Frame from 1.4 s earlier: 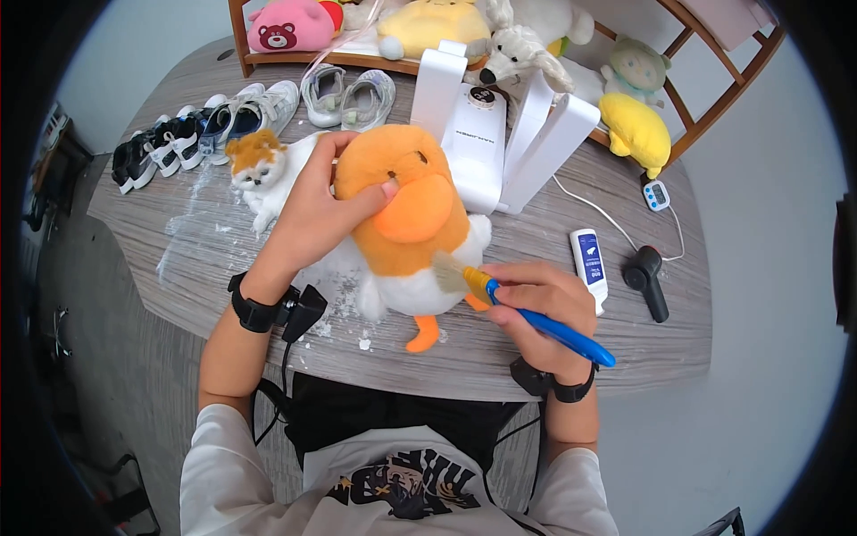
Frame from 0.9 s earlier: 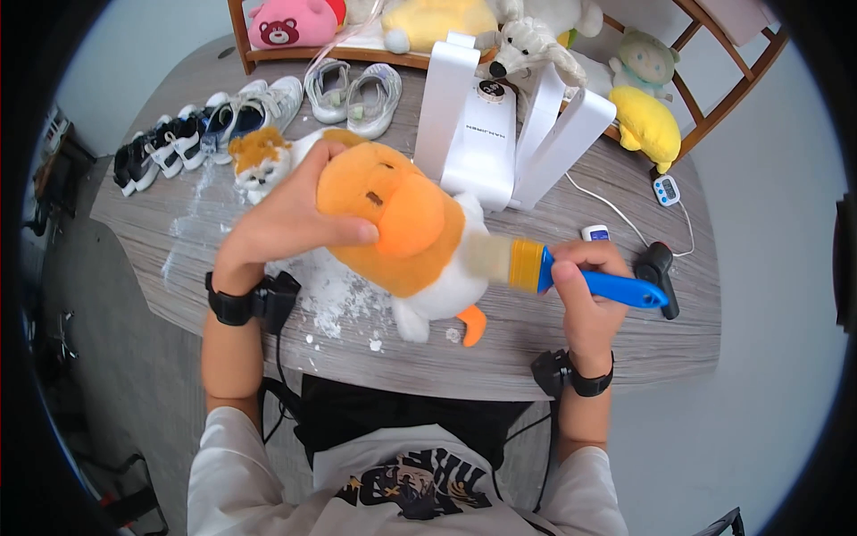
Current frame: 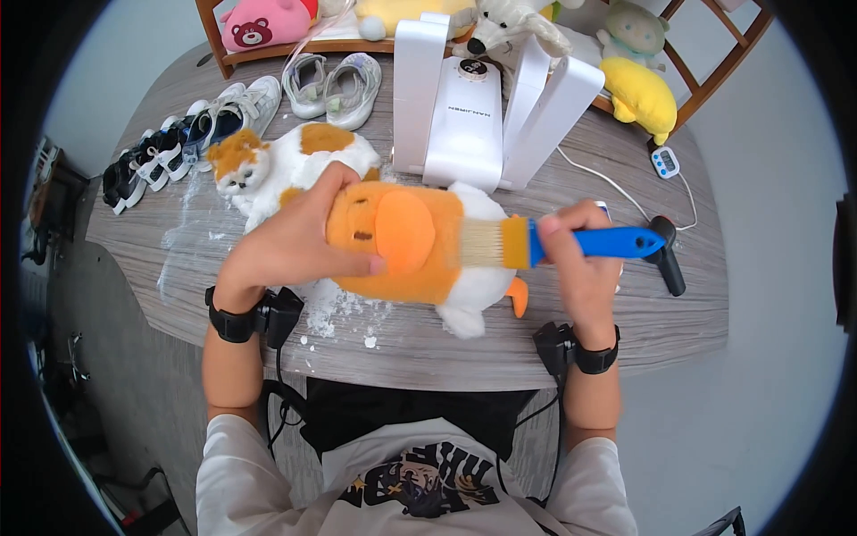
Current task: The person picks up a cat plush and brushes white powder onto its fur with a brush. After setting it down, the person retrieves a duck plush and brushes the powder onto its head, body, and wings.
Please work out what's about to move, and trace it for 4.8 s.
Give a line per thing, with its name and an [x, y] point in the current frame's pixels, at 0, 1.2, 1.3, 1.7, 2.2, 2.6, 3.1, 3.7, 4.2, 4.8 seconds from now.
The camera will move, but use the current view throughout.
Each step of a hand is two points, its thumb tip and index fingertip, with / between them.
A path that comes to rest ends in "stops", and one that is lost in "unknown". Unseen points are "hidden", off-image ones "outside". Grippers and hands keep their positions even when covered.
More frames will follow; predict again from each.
orange and white duck plush: [420, 247] [436, 271] [437, 270] [431, 252] [434, 251] [429, 252] [419, 240] [418, 240] stops
blue-handled brush: [549, 243] [596, 202] [567, 212] [557, 225] [608, 236] [591, 276] [540, 268] [577, 256] [581, 260] [495, 290]
left hand: [380, 259]/[363, 191] [374, 312]/[418, 229] [374, 314]/[418, 230] [367, 299]/[401, 206] [373, 297]/[394, 203] [373, 283]/[389, 189] [376, 239]/[381, 190] [378, 231]/[380, 198] [383, 231]/[384, 199] [375, 234]/[379, 200]
right hand: [534, 227]/[543, 243] [590, 184]/[592, 191] [577, 196]/[571, 203] [558, 208]/[561, 217] [617, 208]/[614, 214] [583, 253]/[591, 261] [538, 262]/[552, 269] [579, 239]/[584, 247] [556, 247]/[563, 258] [477, 290]/[483, 294]

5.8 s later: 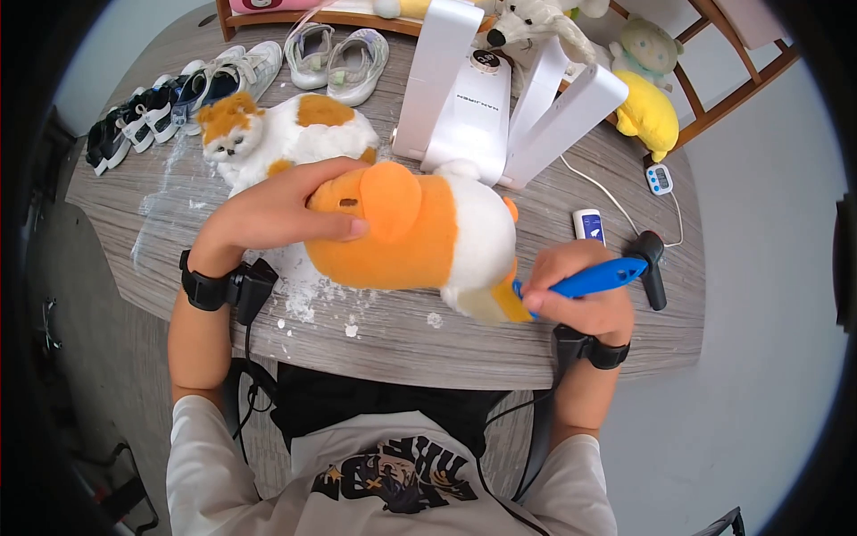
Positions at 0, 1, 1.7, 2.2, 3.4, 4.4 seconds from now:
orange and white duck plush: [410, 232] [400, 225] [426, 223] [422, 221] stops
blue-handled brush: [542, 293] [561, 282] [559, 233] [579, 225] [560, 287] [574, 243]
left hand: [365, 226]/[377, 181] [415, 249]/[444, 188] [432, 247]/[448, 211] [436, 270]/[494, 253] [457, 279]/[498, 247] [456, 281]/[497, 249]
right hand: [526, 306]/[534, 300] [550, 295]/[552, 279] [558, 220]/[557, 228] [565, 217]/[568, 221] [546, 297]/[545, 291] [559, 235]/[559, 238]

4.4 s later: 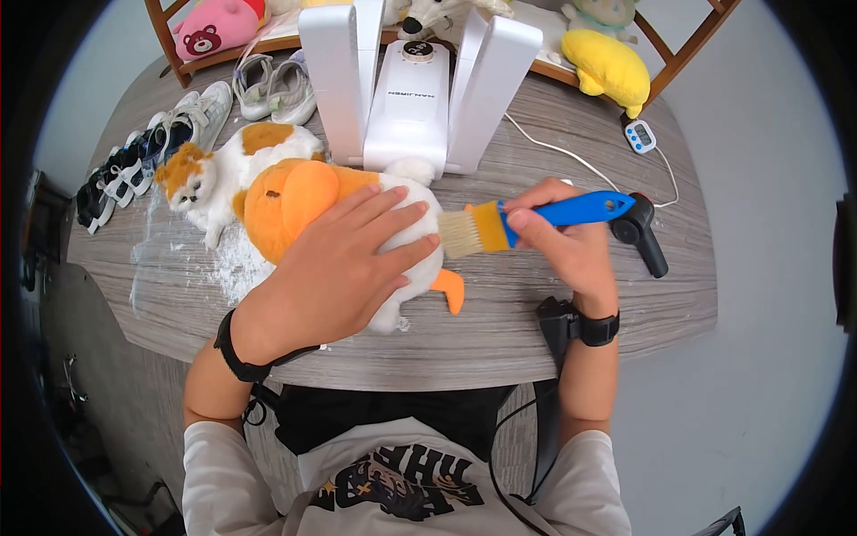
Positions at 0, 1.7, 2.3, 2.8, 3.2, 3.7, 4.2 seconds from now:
blue-handled brush: [524, 220] [507, 207] [514, 210] [543, 189] [523, 198] [536, 194] [514, 275]
right hand: [503, 214]/[506, 218] [503, 188]/[505, 195] [499, 195]/[504, 201] [520, 178]/[529, 188] [512, 181]/[511, 191] [515, 188]/[526, 194] [492, 298]/[499, 286]

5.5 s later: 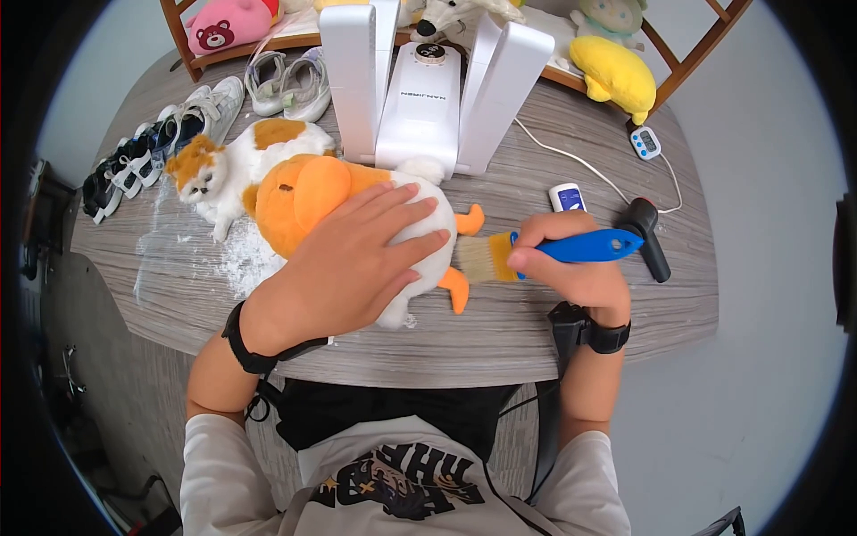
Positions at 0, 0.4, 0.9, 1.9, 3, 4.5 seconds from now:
orange and white duck plush: [355, 220] [354, 220] [361, 229] [355, 233] [354, 231] [384, 242]
blue-handled brush: [534, 252] [521, 266] [499, 203] [498, 215] [536, 250] [511, 237]
left hand: [409, 277]/[447, 238] [407, 277]/[445, 238] [394, 300]/[440, 268] [375, 305]/[427, 289] [372, 300]/[426, 288] [327, 271]/[353, 166]
right hand: [508, 258]/[518, 264] [492, 287]/[505, 284] [493, 208]/[484, 202] [491, 214]/[490, 213] [517, 257]/[519, 257] [510, 254]/[519, 228]

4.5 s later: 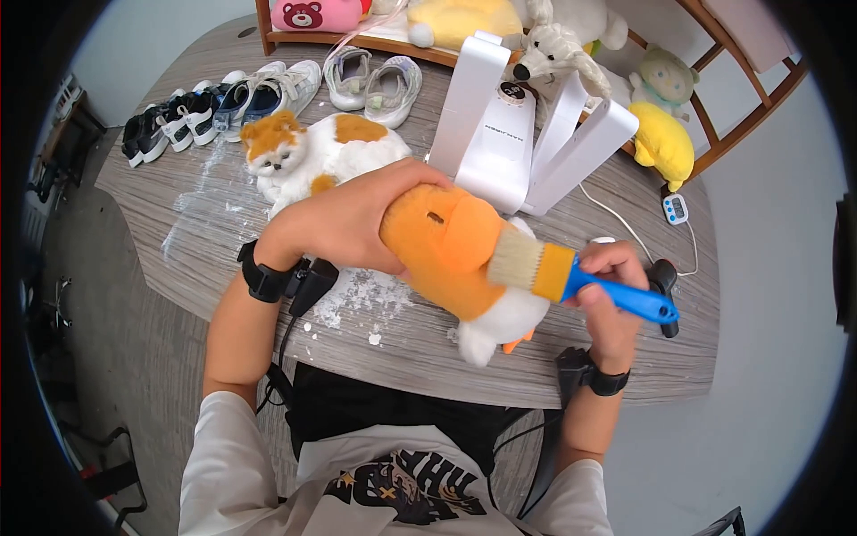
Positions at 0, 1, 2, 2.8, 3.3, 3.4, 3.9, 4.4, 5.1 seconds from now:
orange and white duck plush: [465, 261] [473, 244] [479, 237] [489, 231] [494, 252] [501, 253] [495, 248] [480, 251] [484, 260]
blue-handled brush: [581, 279] [605, 312] [596, 286] [629, 275] [659, 286] [599, 294] [617, 270] [614, 252] [645, 237]
left hand: [403, 276]/[450, 187] [426, 261]/[451, 174] [437, 273]/[446, 166] [436, 262]/[457, 177] [474, 231]/[457, 210] [477, 230]/[461, 212] [461, 224]/[450, 210] [438, 234]/[427, 221] [431, 263]/[432, 225]
right hand: [580, 292]/[586, 272] [597, 299]/[603, 305] [594, 269]/[595, 281] [634, 252]/[632, 270] [688, 284]/[663, 269] [614, 291]/[602, 272] [645, 245]/[629, 252] [630, 229]/[615, 240] [642, 223]/[637, 225]

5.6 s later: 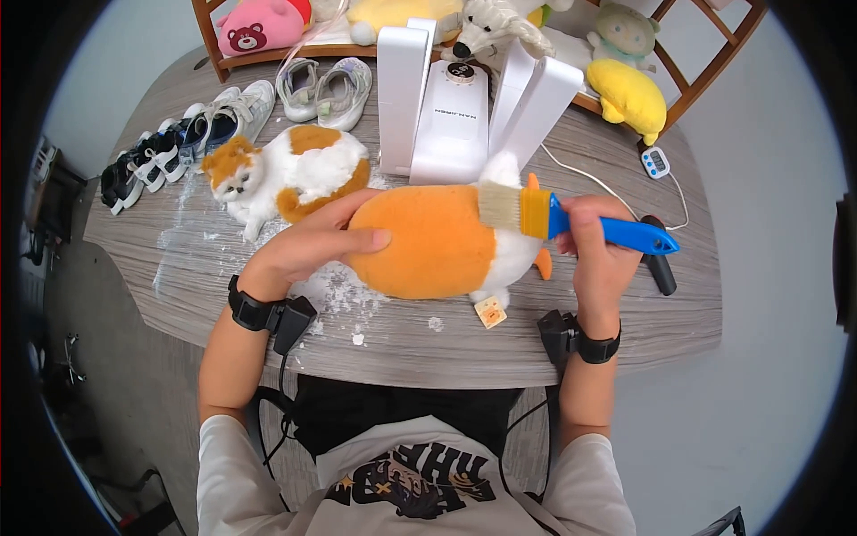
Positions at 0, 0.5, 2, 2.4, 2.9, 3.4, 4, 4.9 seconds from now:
orange and white duck plush: [443, 241] [439, 244] [439, 232] [432, 228] [438, 240] [435, 240] [432, 237] [440, 241]
blue-handled brush: [568, 220] [532, 239] [500, 277] [561, 227] [581, 216] [607, 235] [573, 234] [478, 270]
left hand: [386, 231]/[397, 203] [396, 215]/[409, 205] [374, 195]/[394, 200] [364, 189]/[391, 190] [377, 269]/[399, 207] [376, 290]/[424, 218] [387, 272]/[407, 185] [399, 281]/[414, 188]
right hand: [586, 199]/[576, 205] [521, 240]/[523, 236] [494, 275]/[494, 272] [555, 206]/[557, 220] [572, 186]/[576, 205] [607, 228]/[603, 231] [587, 224]/[581, 237] [469, 274]/[475, 266]

